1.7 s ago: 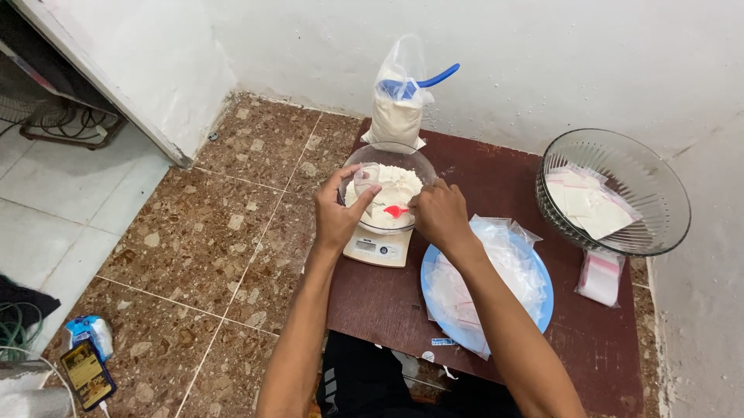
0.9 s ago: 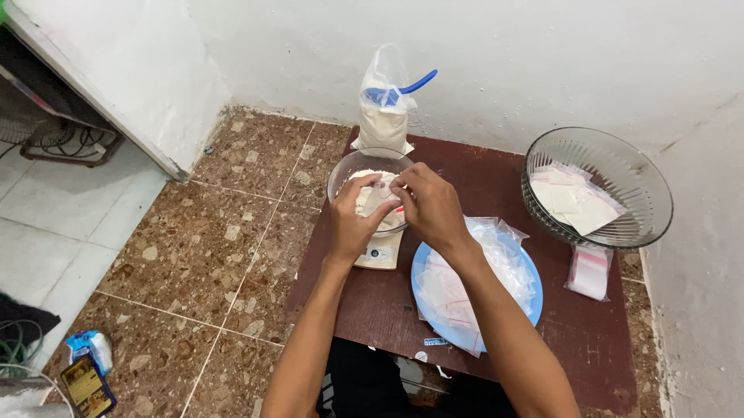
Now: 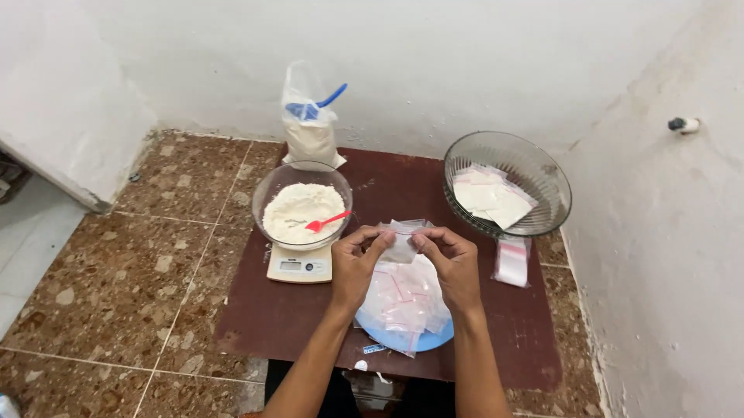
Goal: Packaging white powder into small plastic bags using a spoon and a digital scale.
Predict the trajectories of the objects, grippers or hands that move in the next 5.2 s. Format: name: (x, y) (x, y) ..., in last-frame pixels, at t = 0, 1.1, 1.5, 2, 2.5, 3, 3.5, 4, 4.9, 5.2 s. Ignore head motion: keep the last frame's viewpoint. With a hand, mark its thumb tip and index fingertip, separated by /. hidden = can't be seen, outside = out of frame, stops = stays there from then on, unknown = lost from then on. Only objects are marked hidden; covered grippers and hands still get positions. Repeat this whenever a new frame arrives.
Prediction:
small zip bag of white powder: (401, 244) (417, 254) (406, 246) (403, 250) (411, 250) (405, 247) (401, 256) (409, 266) (413, 269) (403, 259)
left hand: (394, 236)/(394, 234) (433, 275)/(430, 260) (423, 263)/(425, 255) (427, 265)/(423, 265) (411, 266)/(408, 257) (404, 267)/(402, 261) (403, 260)/(398, 250) (404, 271)/(396, 264) (398, 285)/(391, 280) (405, 270)/(397, 265)
right hand: (413, 237)/(412, 233) (449, 232)/(440, 228) (433, 262)/(427, 257) (418, 269)/(413, 268) (422, 276)/(419, 277) (404, 274)/(400, 275) (406, 280)/(405, 283) (425, 276)/(425, 280) (421, 286)/(426, 293) (428, 263)/(419, 261)

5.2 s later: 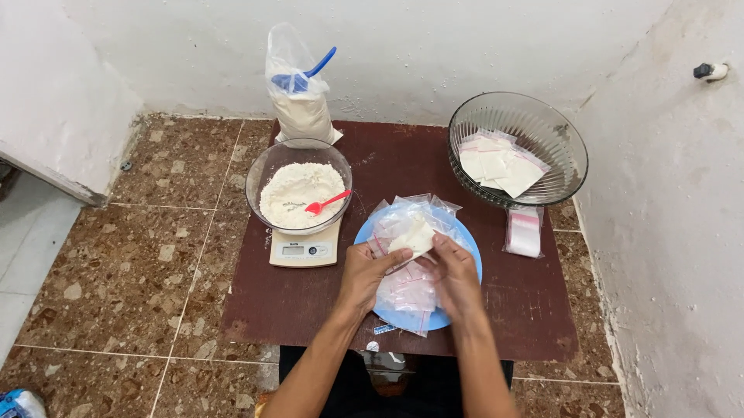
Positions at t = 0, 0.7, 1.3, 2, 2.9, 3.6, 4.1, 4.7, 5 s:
small zip bag of white powder: (410, 237) (405, 240) (406, 252) (407, 247) (402, 244) (408, 247) (411, 249) (404, 255) (395, 247)
left hand: (413, 250)/(404, 244) (395, 230)/(405, 238) (411, 254)/(404, 244) (395, 217)/(398, 209) (396, 243)/(402, 235) (402, 250)/(413, 240) (403, 253)/(415, 248) (423, 274)/(417, 265) (432, 257)/(420, 249)
right hand: (437, 239)/(427, 237) (426, 248)/(415, 249) (421, 245)/(414, 247) (408, 258)/(403, 260) (407, 262)/(402, 259) (408, 257)/(409, 253) (425, 243)/(414, 251) (416, 267)/(410, 277) (411, 269)/(407, 279)

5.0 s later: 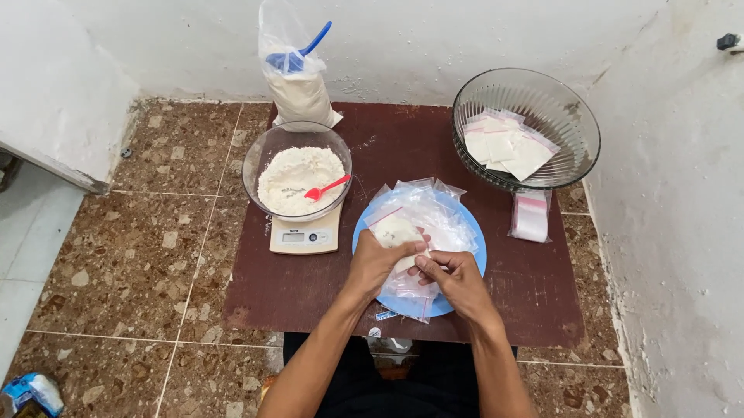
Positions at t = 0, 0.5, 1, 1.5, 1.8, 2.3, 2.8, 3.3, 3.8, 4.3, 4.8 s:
small zip bag of white powder: (395, 236) (402, 244) (399, 242) (402, 247) (404, 247) (405, 247) (400, 240) (394, 239) (394, 244) (389, 238) (398, 242)
left hand: (433, 246)/(422, 237) (428, 226)/(417, 212) (396, 214)/(414, 215) (391, 231)/(406, 234) (391, 229)/(406, 232) (391, 226)/(407, 231) (385, 221)/(402, 228) (391, 214)/(405, 206) (386, 217)/(399, 224) (383, 207)/(394, 213) (393, 228)/(403, 225)
right hand: (412, 258)/(408, 268) (415, 260)/(410, 272) (412, 253)/(411, 249) (411, 226)/(404, 233) (404, 223)/(403, 234) (426, 217)/(402, 231) (377, 263)/(398, 235) (403, 238)/(402, 241) (375, 258)/(380, 261) (375, 270)/(380, 275) (404, 240)/(403, 249)

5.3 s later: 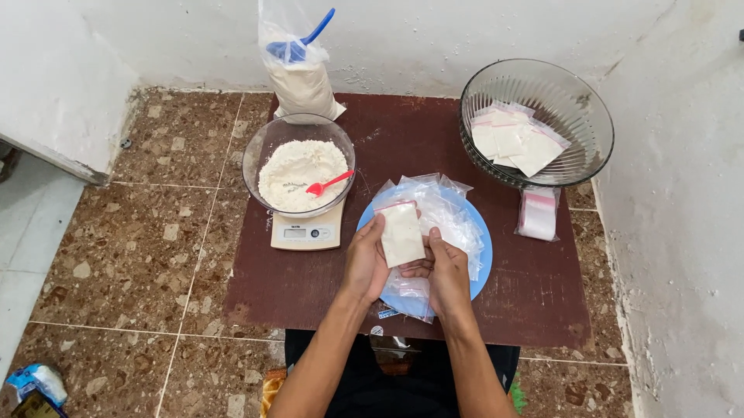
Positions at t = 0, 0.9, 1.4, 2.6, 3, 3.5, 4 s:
small zip bag of white powder: (401, 233) (410, 228) (432, 234) (529, 128) (519, 143) stops
left hand: (384, 211)/(403, 207) (349, 199)/(412, 192) (399, 200)/(441, 201) (368, 226)/(384, 214) (368, 230)/(383, 216) (393, 248)/(395, 231) (413, 257)/(417, 250)
right hand: (431, 232)/(408, 242) (462, 244)/(424, 236) (484, 244)/(440, 237) (529, 126)/(535, 123) (558, 113)/(545, 125) (520, 185)/(514, 168) (447, 252)/(447, 231)

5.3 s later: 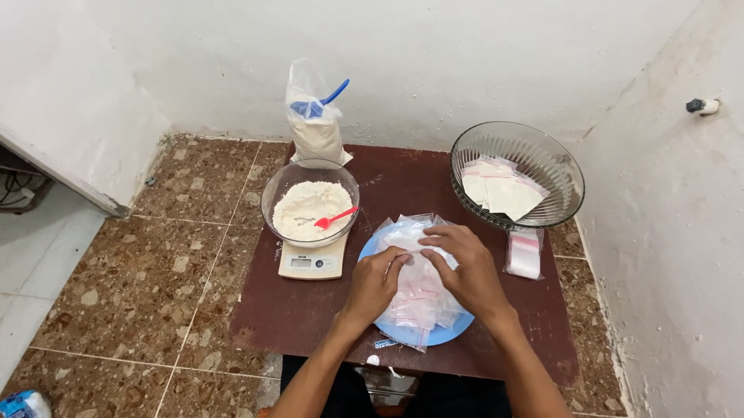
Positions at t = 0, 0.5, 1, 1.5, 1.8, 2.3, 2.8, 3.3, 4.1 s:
small clear zip bag: (412, 254) (405, 256) (406, 263) (407, 267) (410, 273) (417, 265) (412, 263) (412, 261) (389, 266)
left hand: (406, 256)/(413, 261) (393, 243)/(387, 231) (402, 250)/(401, 249) (401, 257)/(403, 257) (406, 262)/(405, 267) (407, 261)/(403, 270) (410, 262)/(408, 268) (390, 253)/(394, 258) (397, 266)/(388, 247)
right hand: (423, 251)/(419, 242) (420, 255)/(423, 257) (413, 258)/(415, 259) (410, 262)/(412, 261) (411, 263)/(415, 264) (432, 249)/(431, 253) (409, 254)/(404, 250) (431, 260)/(429, 251) (392, 265)/(387, 257)

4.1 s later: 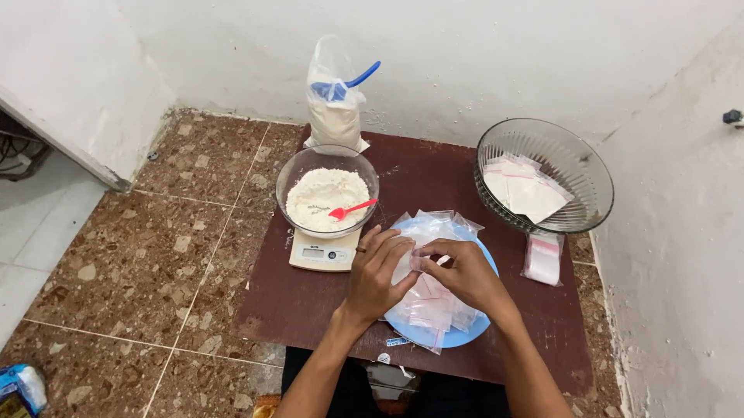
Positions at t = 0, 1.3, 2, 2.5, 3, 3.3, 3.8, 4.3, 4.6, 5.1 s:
small red plastic spoon: (351, 209) (344, 214) (320, 198) (366, 162) (326, 185) (339, 166) (325, 198) (320, 194) (340, 168) (318, 186)
small clear zip bag: (414, 266) (279, 207) (263, 203) (316, 190) (312, 199) (288, 193) (256, 187) (259, 188) (284, 190) (305, 200)
left hand: (421, 266)/(414, 246) (288, 203)/(277, 184) (276, 204)/(260, 184) (333, 193)/(312, 168) (331, 200)/(314, 179) (302, 193)/(285, 175) (270, 187)/(253, 172) (270, 190)/(256, 175) (306, 191)/(283, 167) (327, 199)/(307, 176)
right hand: (418, 265)/(412, 255) (360, 208)/(359, 204) (328, 205)/(324, 197) (375, 168)/(370, 158) (337, 180)/(332, 184) (353, 165)/(351, 168) (337, 200)/(338, 203) (326, 201)/(323, 194) (348, 173)/(342, 164) (326, 178)/(326, 187)

